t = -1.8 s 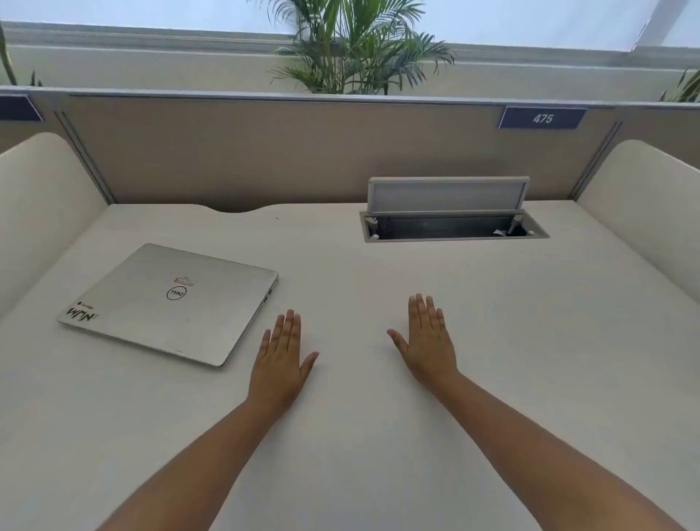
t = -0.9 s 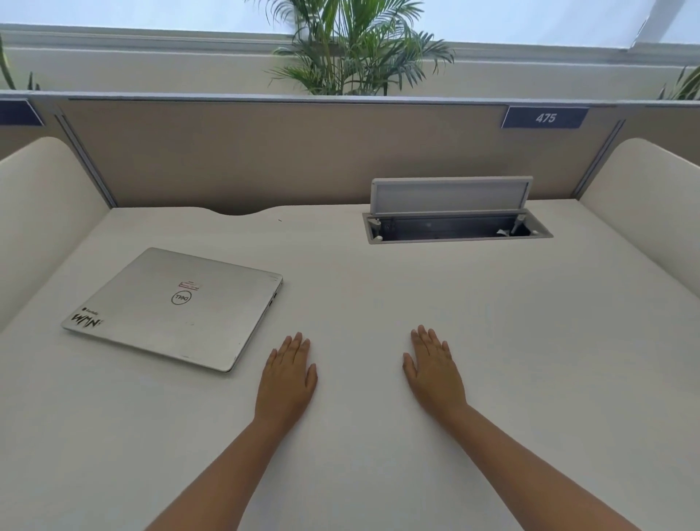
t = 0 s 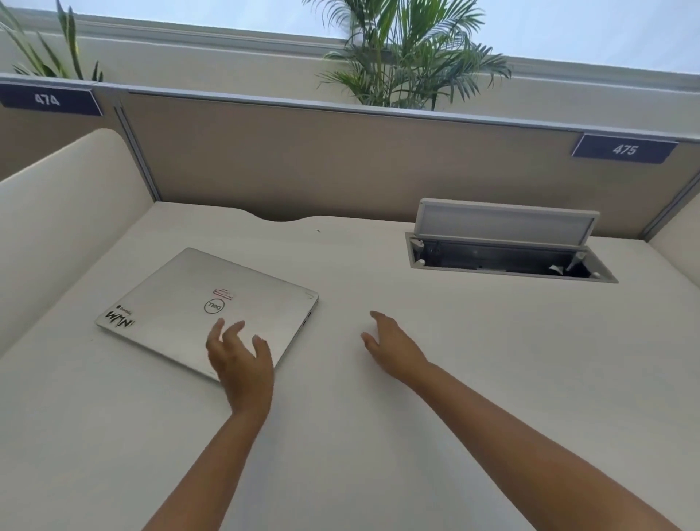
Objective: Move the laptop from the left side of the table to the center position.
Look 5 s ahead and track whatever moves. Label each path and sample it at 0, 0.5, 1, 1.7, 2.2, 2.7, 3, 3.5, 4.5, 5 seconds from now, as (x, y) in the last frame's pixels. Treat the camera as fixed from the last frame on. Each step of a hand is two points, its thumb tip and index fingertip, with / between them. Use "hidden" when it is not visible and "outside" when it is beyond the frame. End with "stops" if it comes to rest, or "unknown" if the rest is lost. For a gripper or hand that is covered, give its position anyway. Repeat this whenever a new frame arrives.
silver Dell laptop: (212, 310) (211, 312) (216, 314) (291, 342) (350, 382) (361, 408) (366, 414) stops
left hand: (253, 339)/(242, 325) (173, 347)/(176, 350) (169, 355)/(167, 349) (231, 367)/(233, 364) (294, 422)/(306, 418) (305, 449)/(320, 458) (307, 458)/(308, 461) (309, 459)/(309, 460) (290, 472)/(297, 471) (294, 389)/(287, 378)
right hand: (365, 331)/(373, 310) (278, 283)/(287, 275) (264, 269)/(286, 288) (340, 297)/(358, 330) (397, 328)/(421, 358) (410, 345)/(433, 376) (415, 352)/(440, 381) (413, 360)/(430, 378) (433, 368)/(444, 372) (488, 418)/(499, 409)

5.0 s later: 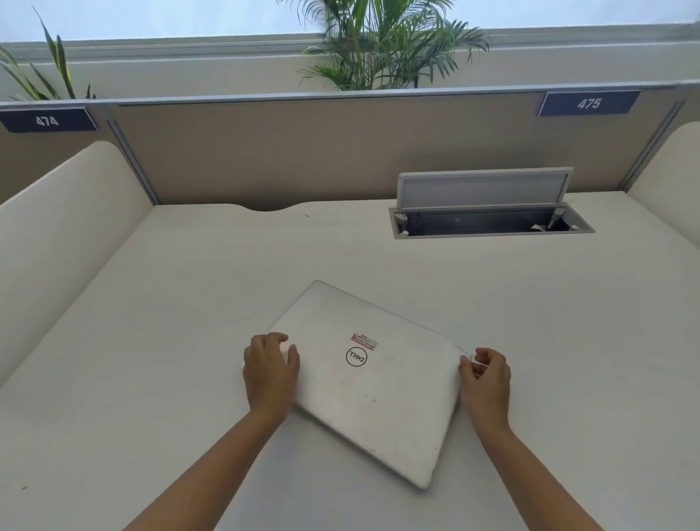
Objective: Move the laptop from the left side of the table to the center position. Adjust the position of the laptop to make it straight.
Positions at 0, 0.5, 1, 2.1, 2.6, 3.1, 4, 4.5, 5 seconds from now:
silver Dell laptop: (354, 365) (354, 364) (354, 364) (358, 363) (351, 361) (357, 346) (346, 337) stops
left hand: (289, 348)/(283, 340) (293, 340)/(275, 331) (281, 343)/(273, 345) (279, 320)/(269, 334) (267, 328)/(259, 349) (265, 344)/(257, 365) (256, 341)/(260, 365) (258, 342)/(249, 362) (258, 342)/(253, 360)
right hand: (465, 359)/(476, 351) (438, 376)/(458, 365) (432, 376)/(460, 395) (437, 370)/(456, 396) (431, 356)/(447, 376) (428, 318)/(444, 337) (415, 307)/(433, 323) stops

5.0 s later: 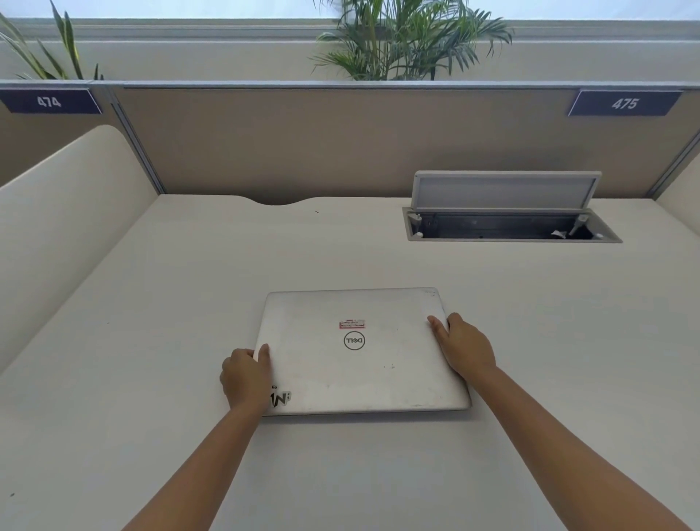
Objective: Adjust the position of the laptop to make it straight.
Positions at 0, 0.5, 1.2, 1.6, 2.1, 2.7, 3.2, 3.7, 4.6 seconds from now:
silver Dell laptop: (355, 348) (383, 347) (387, 346) stops
left hand: (263, 346)/(257, 364) (289, 343)/(287, 359) (294, 342)/(291, 360) (294, 343)/(289, 360) (292, 343)/(290, 371) (293, 344)/(288, 371) (292, 345)/(288, 359) (301, 349)/(287, 345) (352, 350)/(326, 308)
right hand: (434, 317)/(451, 337) (461, 316)/(479, 339) (465, 315)/(482, 338) (465, 315)/(481, 338) (469, 315)/(482, 335) (474, 321)/(477, 326) (471, 319)/(479, 332) (466, 322)/(475, 316) (424, 331)/(429, 295)

